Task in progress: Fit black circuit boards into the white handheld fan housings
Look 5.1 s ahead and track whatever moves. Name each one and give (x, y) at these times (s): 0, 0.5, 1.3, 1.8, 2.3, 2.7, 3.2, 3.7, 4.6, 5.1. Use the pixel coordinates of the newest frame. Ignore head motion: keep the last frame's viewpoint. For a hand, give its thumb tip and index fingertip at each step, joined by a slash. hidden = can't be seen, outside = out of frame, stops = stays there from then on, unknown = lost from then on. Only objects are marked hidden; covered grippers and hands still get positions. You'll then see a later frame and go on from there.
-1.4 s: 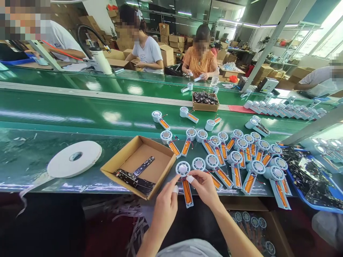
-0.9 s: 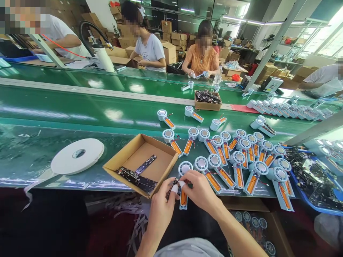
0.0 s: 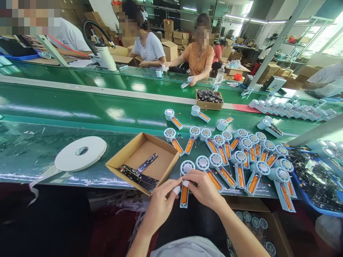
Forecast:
white handheld fan housing: (185, 182) (186, 182) (175, 182) (170, 176) (178, 179) (181, 179) (180, 178) (182, 178) (182, 180) (186, 176)
black circuit board: (171, 191) (179, 182) (191, 186) (191, 180) (183, 193) (190, 195) (191, 187) (192, 187) (186, 192) (192, 185)
left hand: (178, 187)/(186, 180) (178, 185)/(185, 176) (184, 180)/(184, 173) (178, 176)/(175, 169) (177, 178)/(179, 174) (188, 183)/(183, 175) (185, 179)/(183, 173) (182, 175)/(186, 175) (183, 177)/(184, 175) (185, 177)/(183, 171)
right hand: (185, 181)/(177, 183) (187, 180)/(180, 181) (191, 188)/(188, 181) (199, 180)/(193, 178) (182, 185)/(188, 202) (191, 181)/(192, 200) (193, 191)/(191, 178) (198, 194)/(193, 179) (197, 200)/(190, 182) (197, 191)/(193, 173)

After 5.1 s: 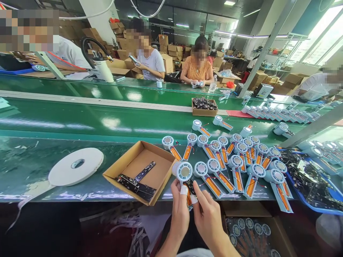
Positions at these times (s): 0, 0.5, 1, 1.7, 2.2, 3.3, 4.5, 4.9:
white handheld fan housing: (185, 181) (183, 180) (183, 180) (185, 172) stops
black circuit board: (191, 189) (186, 190) (186, 186) (173, 182) stops
white handheld fan housing: (206, 177) (206, 177) (206, 177) (206, 178) (205, 179) (204, 181) (202, 187) (201, 187)
black circuit board: (145, 171) (145, 171) (148, 167) (192, 191) (203, 196) (198, 187) (184, 187) (185, 192)
left hand: (184, 184)/(182, 178) (187, 183)/(185, 178) (146, 169)/(148, 169) (193, 206)/(193, 185) (209, 198)/(207, 204) (203, 185)/(208, 185) (197, 185)/(191, 187) (194, 189)/(193, 192)
right hand: (197, 197)/(191, 179) (192, 202)/(187, 178) (186, 198)/(187, 177) (215, 182)/(208, 176) (211, 181)/(207, 171) (211, 180)/(204, 178) (201, 188)/(193, 186) (201, 188)/(193, 188)

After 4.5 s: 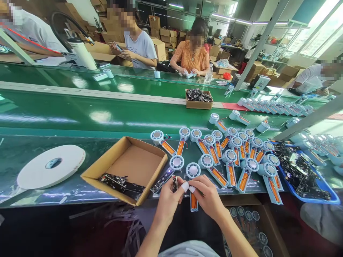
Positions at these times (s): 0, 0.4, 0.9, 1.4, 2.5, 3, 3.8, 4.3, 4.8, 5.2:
black circuit board: (175, 185) (176, 190) (179, 190) (180, 188) (183, 188) (185, 193) (179, 194) stops
left hand: (189, 182)/(183, 185) (185, 187)/(184, 189) (187, 188)/(188, 191) (188, 187)/(187, 192) (179, 192)/(185, 199) (178, 197)/(188, 192) (180, 196)/(181, 187) (189, 191)/(188, 196) (183, 195)/(188, 191) (180, 196)/(184, 186)
right hand: (193, 185)/(185, 184) (193, 185)/(185, 185) (193, 185)/(186, 187) (194, 186)/(187, 189) (192, 185)/(184, 186) (192, 189)/(187, 183) (189, 183)/(185, 184) (192, 191)/(185, 192) (191, 188)/(186, 191) (193, 186)/(187, 188)

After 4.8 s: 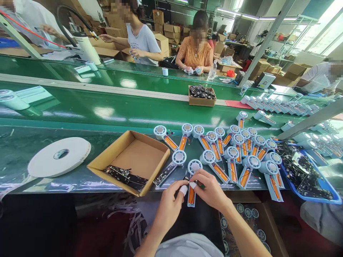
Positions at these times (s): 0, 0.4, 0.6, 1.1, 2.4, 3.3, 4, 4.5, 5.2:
white handheld fan housing: (193, 181) (193, 181) (193, 181) (193, 181) (193, 181) (193, 180) (191, 184) (186, 180) (187, 185)
black circuit board: (181, 187) (181, 189) (180, 189) (178, 188) (180, 189) (177, 189) (203, 204) (204, 186) (189, 193)
left hand: (185, 188)/(189, 185) (182, 190)/(186, 180) (183, 189)/(187, 179) (184, 186)/(189, 181) (180, 189)/(188, 181) (183, 186)/(189, 180) (198, 188)/(199, 183) (188, 180)/(187, 175) (188, 187)/(190, 182)
right hand: (193, 182)/(188, 185) (195, 180)/(189, 182) (194, 180)/(188, 182) (192, 179)/(185, 180) (195, 181)/(190, 185) (189, 179)/(186, 180) (200, 191)/(200, 189) (202, 183)/(199, 183) (192, 186)/(195, 202)

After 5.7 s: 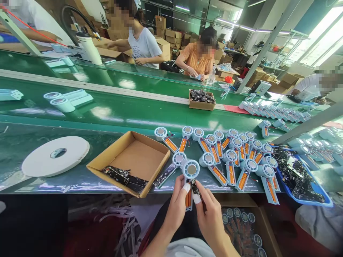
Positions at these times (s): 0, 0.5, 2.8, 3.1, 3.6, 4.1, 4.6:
white handheld fan housing: (171, 168) (171, 168) (207, 101) (221, 110) stops
white handheld fan housing: (189, 182) (191, 186) (215, 98) (230, 110) stops
black circuit board: (195, 189) (192, 194) hidden (231, 115) stops
white handheld fan housing: (166, 139) (166, 139) (166, 139) (166, 139) (176, 153) (186, 165) (183, 168)
white handheld fan housing: (185, 138) (185, 138) (185, 138) (186, 137) (186, 151) (196, 159) (195, 158)
left hand: (187, 184)/(190, 177) (190, 185)/(190, 178) (179, 168)/(184, 171) (171, 165)/(174, 158) (156, 165)/(160, 168) (117, 177)/(122, 176) (132, 169)/(130, 169)
right hand: (199, 198)/(194, 182) (196, 204)/(192, 179) (195, 123)/(199, 119) (176, 145)/(178, 142) (179, 164)/(181, 164) (190, 179)/(189, 172) (192, 174)/(186, 169)

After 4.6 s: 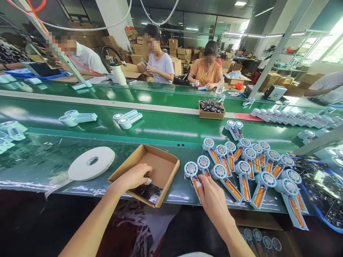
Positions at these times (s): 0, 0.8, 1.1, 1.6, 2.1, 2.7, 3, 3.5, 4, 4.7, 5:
black circuit board: (147, 181) (155, 173) (179, 191) (181, 183) (182, 189) (180, 186) (180, 184) (183, 187) stops
left hand: (147, 178)/(146, 178) (154, 168)/(147, 160) (176, 183)/(176, 179) (176, 183)/(169, 184) (189, 193)/(189, 189) (190, 181)/(189, 186) (187, 181)/(187, 188) (187, 185)/(187, 197) (185, 188)/(188, 195) (182, 192)/(187, 194) (182, 190)/(189, 190)
right hand: (203, 186)/(197, 180) (195, 183)/(185, 183) (196, 182)/(188, 183) (195, 185)/(189, 185) (196, 187)/(189, 185) (194, 184)/(186, 176) (193, 182)/(188, 184) (193, 183)/(188, 186) (193, 185)/(188, 188) (193, 184)/(186, 183) (195, 184)/(189, 181)

